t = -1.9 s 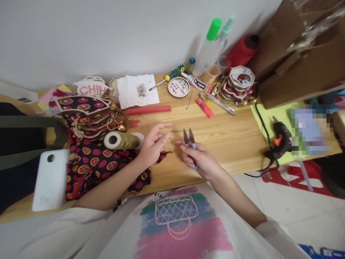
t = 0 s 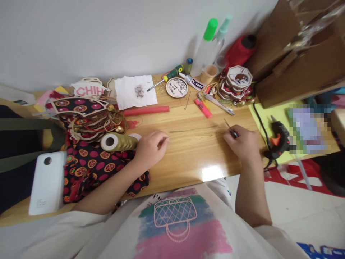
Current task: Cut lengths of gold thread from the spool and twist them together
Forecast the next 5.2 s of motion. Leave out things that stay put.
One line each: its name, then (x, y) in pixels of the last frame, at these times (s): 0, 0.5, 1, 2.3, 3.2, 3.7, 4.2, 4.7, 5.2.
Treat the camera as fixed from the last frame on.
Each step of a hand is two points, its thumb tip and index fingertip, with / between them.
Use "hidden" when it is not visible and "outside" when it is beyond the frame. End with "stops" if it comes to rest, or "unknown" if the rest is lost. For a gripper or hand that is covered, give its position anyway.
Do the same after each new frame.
blue-handled thread snips: (232, 131) (227, 129) (231, 128) (184, 159) (179, 155) stops
strand of gold thread: (195, 137) (194, 137) (195, 135) (170, 143) (169, 139) stops
left hand: (167, 140)/(168, 142) (164, 141)/(164, 145) stops
right hand: (227, 134)/(230, 138) (224, 133)/(225, 135) (224, 128)/(229, 136) (177, 149)/(177, 161) (175, 142)/(173, 155) stops

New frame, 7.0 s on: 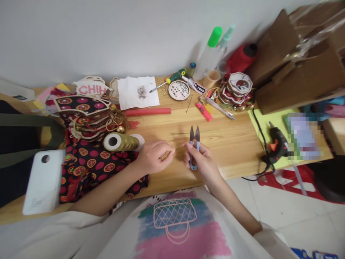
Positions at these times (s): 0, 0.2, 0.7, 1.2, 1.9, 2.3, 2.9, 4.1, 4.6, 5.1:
blue-handled thread snips: (195, 145) (191, 144) (186, 143) (206, 126) (237, 136) (230, 142) (228, 145) (211, 146) (186, 143) (193, 141)
strand of gold thread: (180, 147) (178, 146) (175, 149) (159, 130) (71, 23) (151, 95) (195, 134) (183, 144) (174, 148) (177, 146)
left hand: (172, 150)/(172, 154) (173, 150)/(172, 154) (171, 153)/(166, 158) (130, 130)/(112, 127) unknown
right hand: (188, 144)/(184, 148) (182, 143)/(182, 148) (177, 147)/(183, 154) (195, 135)/(196, 138) (229, 141)/(231, 146) (223, 149)/(227, 150) (220, 152)/(223, 152) (203, 156)/(202, 157) (176, 148)/(176, 149) (186, 146)/(180, 154)

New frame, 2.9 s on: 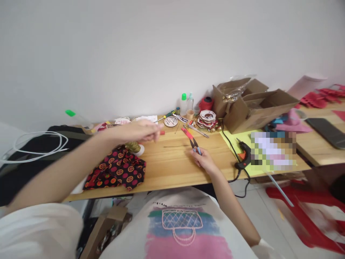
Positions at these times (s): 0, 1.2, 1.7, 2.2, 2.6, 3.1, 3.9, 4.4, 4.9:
blue-handled thread snips: (196, 147) (180, 144) (168, 146) (171, 144) (172, 143) stops
strand of gold thread: (174, 140) (165, 146) (161, 149) (162, 146) (165, 145) (164, 145) (164, 145) (166, 150) (164, 146)
right hand: (189, 151)/(196, 154) (174, 149)/(176, 153) (161, 148)/(163, 152) (165, 145)/(164, 153) (166, 144)/(167, 151) (167, 144)/(167, 151) (168, 145)/(169, 149) stops

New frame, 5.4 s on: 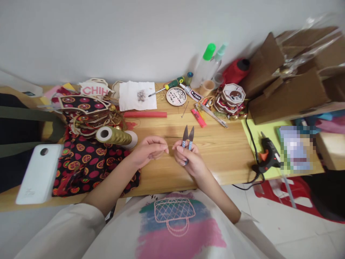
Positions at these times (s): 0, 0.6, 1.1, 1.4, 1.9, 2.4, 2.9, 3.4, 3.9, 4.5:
blue-handled thread snips: (187, 142) (188, 142) (187, 143) (187, 143) (180, 144) (215, 142) (211, 143) (189, 145) (195, 144) (198, 143)
strand of gold thread: (170, 148) (171, 148) (172, 149) (172, 150) (168, 150) (187, 146) (186, 146) (178, 150) (172, 146) (171, 145)
left hand: (167, 147)/(167, 152) (168, 148)/(167, 153) (168, 146)/(167, 152) (169, 145)/(168, 151) (167, 146)/(166, 150) (171, 148)/(167, 152) (174, 149)/(171, 153) (174, 151)/(173, 154) (160, 143)/(158, 148) (157, 137)/(151, 142)
right hand: (177, 148)/(175, 148) (176, 148)/(176, 149) (176, 150)/(176, 150) (176, 151)/(177, 151) (169, 153)/(171, 152) (204, 147)/(207, 150) (201, 148)/(200, 147) (180, 152)/(180, 153) (185, 153)/(186, 154) (188, 153)/(187, 154)

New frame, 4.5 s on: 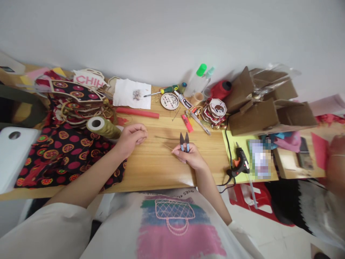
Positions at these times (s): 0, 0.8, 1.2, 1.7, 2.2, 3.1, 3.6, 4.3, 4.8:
blue-handled thread snips: (184, 144) (187, 144) (188, 143) (200, 146) (208, 145) (209, 144) (205, 142) stops
strand of gold thread: (160, 143) (162, 143) (164, 142) (168, 140) (177, 143) (177, 145) (175, 145) stops
left hand: (148, 135)/(142, 138) (149, 133)/(147, 136) (151, 134)/(149, 135) (147, 128)/(147, 128) (154, 135)/(153, 140) (156, 143)/(154, 143) (151, 144)/(150, 147) stops
right hand: (174, 152)/(174, 154) (174, 153)/(175, 154) (178, 151)/(178, 153) (189, 152)/(190, 154) (201, 149)/(207, 154) (200, 149)/(203, 153) (197, 148)/(203, 152) stops

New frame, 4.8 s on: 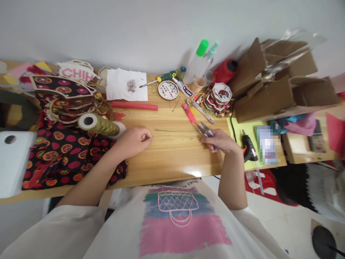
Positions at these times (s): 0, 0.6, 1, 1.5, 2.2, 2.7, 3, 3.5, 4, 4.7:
blue-handled thread snips: (208, 133) (209, 133) (209, 133) (209, 132) (216, 131) (227, 134) (210, 151) (175, 159) (168, 154) (165, 154)
strand of gold thread: (176, 138) (177, 138) (176, 137) (176, 137) (178, 138) (181, 137) (172, 138) (159, 137) (155, 137) (154, 136)
right hand: (200, 142)/(205, 143) (202, 141)/(203, 143) (202, 139)/(203, 143) (200, 135)/(203, 143) (208, 131)/(209, 139) (231, 128)/(218, 137) (210, 145)/(202, 152) (170, 147)/(171, 162) (164, 141)/(163, 156) (160, 139)/(161, 154)

